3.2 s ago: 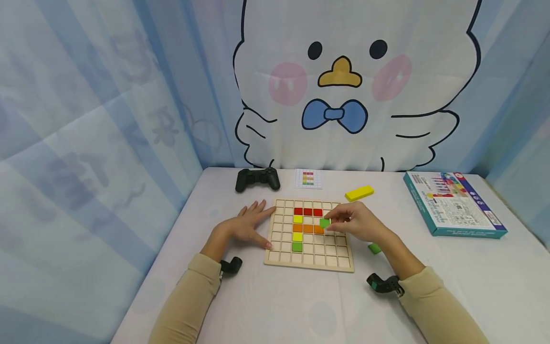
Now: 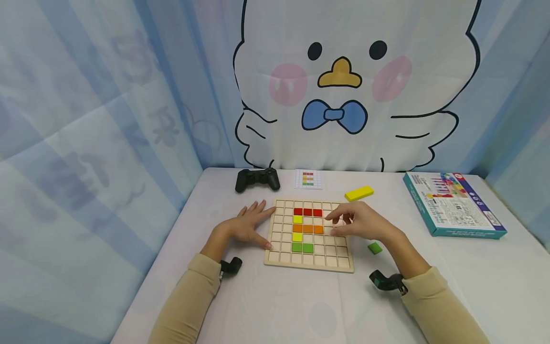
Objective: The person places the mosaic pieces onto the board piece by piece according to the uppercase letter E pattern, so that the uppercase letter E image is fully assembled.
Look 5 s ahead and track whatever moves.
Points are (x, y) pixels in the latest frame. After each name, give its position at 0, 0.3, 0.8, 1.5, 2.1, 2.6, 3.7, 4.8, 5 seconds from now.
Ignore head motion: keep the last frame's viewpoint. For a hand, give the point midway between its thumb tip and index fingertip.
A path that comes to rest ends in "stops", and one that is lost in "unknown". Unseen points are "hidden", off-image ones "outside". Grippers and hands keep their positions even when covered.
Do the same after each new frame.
green square mosaic tile: (375, 248) (375, 248) (375, 248) (375, 248) (372, 246) (371, 238) (358, 215) (330, 221) (326, 224)
right hand: (329, 225) (341, 221) (356, 222) (371, 245) (371, 246) (370, 239) (359, 214) (334, 221) (329, 224)

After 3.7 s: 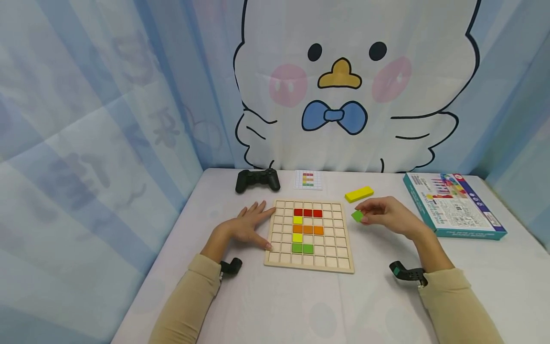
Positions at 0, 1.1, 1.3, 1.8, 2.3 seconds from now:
green square mosaic tile: (358, 216) (330, 221) (326, 224) (322, 240) (319, 249)
right hand: (359, 214) (334, 221) (329, 225) (324, 241) (322, 250)

